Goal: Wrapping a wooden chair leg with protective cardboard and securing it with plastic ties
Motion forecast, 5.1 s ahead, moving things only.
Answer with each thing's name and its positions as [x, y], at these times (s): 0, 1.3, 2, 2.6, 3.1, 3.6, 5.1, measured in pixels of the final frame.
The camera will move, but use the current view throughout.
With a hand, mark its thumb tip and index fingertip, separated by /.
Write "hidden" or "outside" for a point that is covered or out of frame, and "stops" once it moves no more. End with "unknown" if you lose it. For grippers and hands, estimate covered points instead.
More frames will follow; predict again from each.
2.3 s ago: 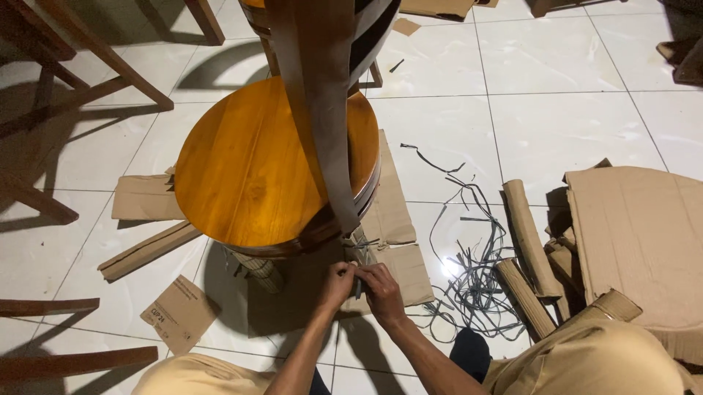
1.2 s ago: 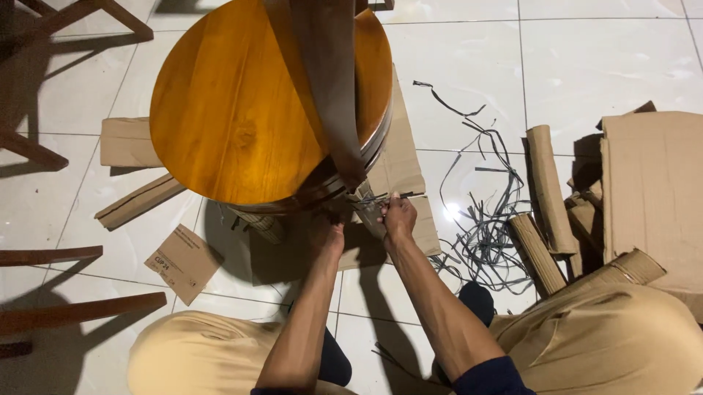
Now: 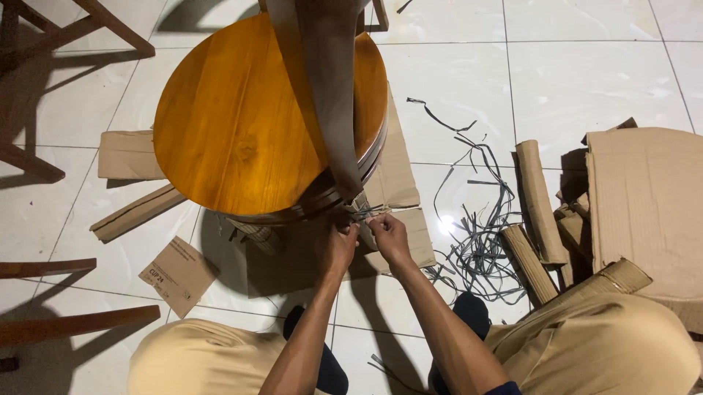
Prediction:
left hand: [356, 230]/[350, 235] [362, 226]/[358, 230] [357, 226]/[358, 234] [358, 229]/[347, 230] [352, 226]/[348, 228] [343, 229]/[344, 231] [344, 238]/[343, 240]
right hand: [369, 222]/[370, 227] [360, 236]/[356, 238] [360, 232]/[360, 234] [364, 224]/[362, 231] [366, 221]/[361, 230] [370, 218]/[365, 223] [418, 252]/[418, 248]

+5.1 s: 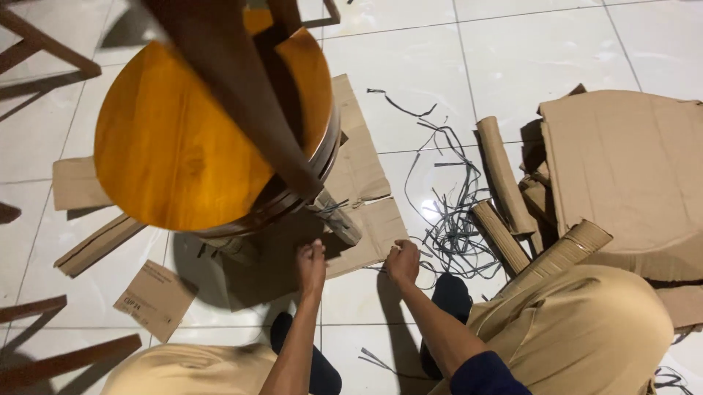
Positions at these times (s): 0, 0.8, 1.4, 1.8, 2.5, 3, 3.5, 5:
black plastic tie: hidden [435, 212] [340, 221] [339, 233] [343, 241] [338, 247] [340, 240] [335, 234]
left hand: [319, 243]/[320, 245] [328, 271]/[324, 265] [329, 253]/[329, 261] [323, 247]/[321, 253] [326, 241]/[333, 243] [335, 239]/[338, 238] stops
right hand: [396, 248]/[396, 244] [426, 226]/[430, 222] [338, 216]/[333, 214] [350, 219]/[350, 221] [357, 237]/[356, 237] [344, 248]/[341, 251] [332, 260]/[331, 264] [333, 234]/[339, 241]

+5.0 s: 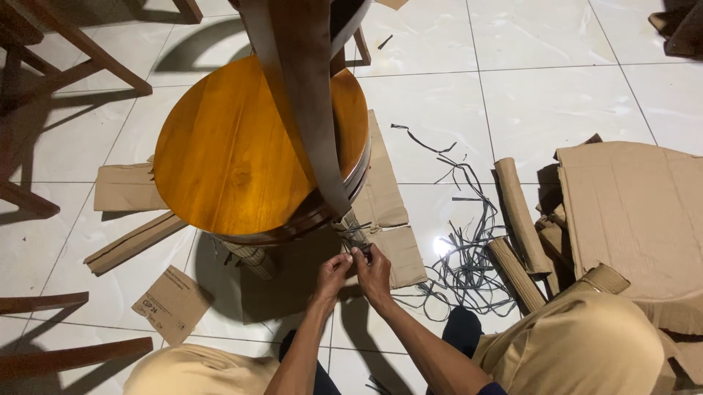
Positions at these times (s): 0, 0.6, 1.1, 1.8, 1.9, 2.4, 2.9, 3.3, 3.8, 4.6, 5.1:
left hand: [353, 256]/[351, 255] [349, 262]/[349, 269] [346, 261]/[350, 268] [349, 263]/[345, 264] [342, 259]/[339, 261] [335, 254]/[326, 260] [347, 257]/[335, 252] [342, 252]/[339, 253] [342, 251]/[344, 258] [345, 251]/[347, 252] [349, 250]/[348, 250]
right hand: [354, 250]/[358, 258] [352, 267]/[350, 270] [356, 261]/[351, 262] [369, 259]/[365, 265] [368, 255]/[363, 260] [381, 243]/[373, 247] [383, 239]/[377, 242] [381, 245]/[375, 249] [356, 253]/[356, 254] [353, 257]/[350, 261] [349, 261]/[348, 263]

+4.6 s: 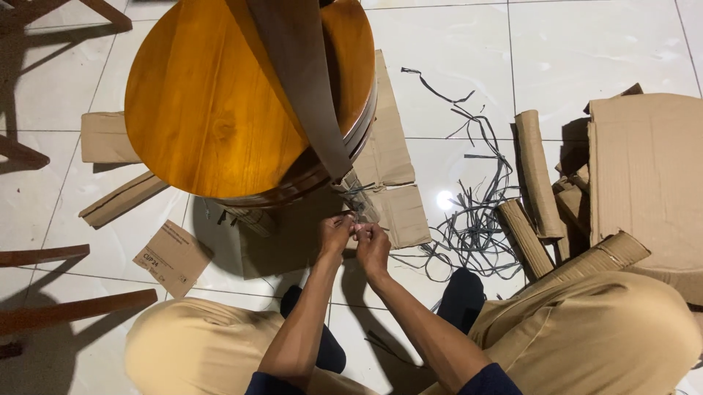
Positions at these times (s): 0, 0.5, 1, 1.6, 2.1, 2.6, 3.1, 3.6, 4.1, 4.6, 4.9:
black plastic tie: [358, 225] [359, 222] [354, 222] [362, 212] [357, 214] [354, 216] [357, 217] [363, 215] [364, 217] [362, 210] [362, 210]
left hand: [351, 218]/[353, 219] [355, 217]/[354, 217] [353, 218]/[353, 217] [356, 219]/[355, 223] [357, 220]/[351, 215] [349, 219]/[345, 218] [350, 218]/[349, 219] [344, 220]/[349, 222] [342, 220]/[341, 222] stops
right hand: [359, 225]/[356, 229] [354, 230]/[354, 231] [357, 220]/[360, 220] [361, 215]/[362, 213] [361, 214]/[360, 212] [355, 217]/[355, 215] [360, 216]/[362, 218] [373, 210]/[372, 215] [381, 210]/[379, 214] [441, 248]/[444, 241] [444, 243]/[449, 238]

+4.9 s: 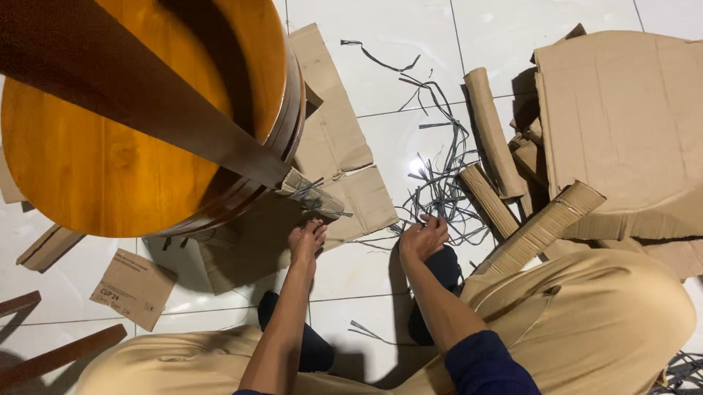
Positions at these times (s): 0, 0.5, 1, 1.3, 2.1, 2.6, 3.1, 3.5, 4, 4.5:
black plastic tie: [423, 221] [375, 191] [364, 183] [332, 214] [337, 221] [333, 222] [334, 222] [329, 226] [325, 233] [329, 223]
left hand: [317, 221]/[312, 222] [319, 221]/[313, 219] [309, 227]/[314, 233] [306, 218]/[312, 221] [314, 231]/[320, 237] [318, 241]/[324, 245] [324, 242]/[328, 244] [332, 242]/[336, 245] [323, 234]/[325, 238] [323, 232]/[324, 224]
right hand: [419, 225]/[424, 219] [383, 197]/[382, 187] [370, 193]/[368, 188] [335, 199]/[326, 197] [345, 230]/[346, 232] [345, 230]/[341, 229] [335, 234]/[332, 227] [335, 234]/[327, 226] [330, 237]/[319, 228] [337, 239]/[326, 230]

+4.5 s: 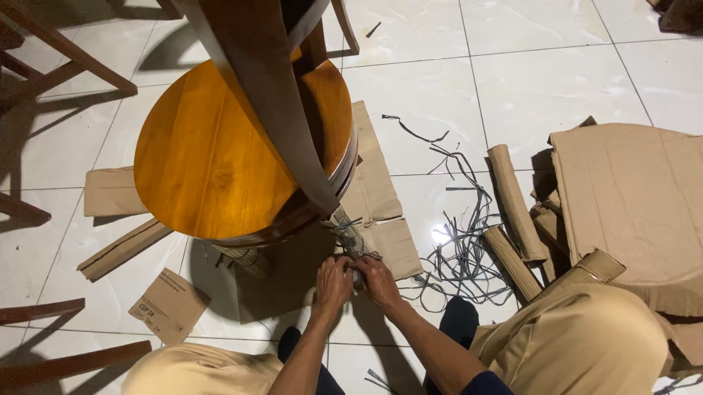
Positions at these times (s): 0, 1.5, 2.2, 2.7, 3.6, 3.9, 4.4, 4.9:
black plastic tie: [355, 262] [356, 265] [358, 268] [352, 263] [363, 261] [368, 255] [367, 257] [360, 255]
left hand: [348, 270]/[350, 263] [353, 264]/[352, 267] [353, 265]/[353, 269] [347, 262]/[345, 264] [333, 265]/[328, 267] [331, 261]/[324, 263] [345, 261]/[338, 261] [335, 262]/[333, 266]
right hand: [361, 278]/[352, 269] [359, 271]/[353, 269] [359, 272]/[355, 270] [356, 267]/[360, 270] [381, 260]/[378, 262] [384, 250]/[384, 255] [387, 237]/[387, 245] [363, 248]/[366, 245]

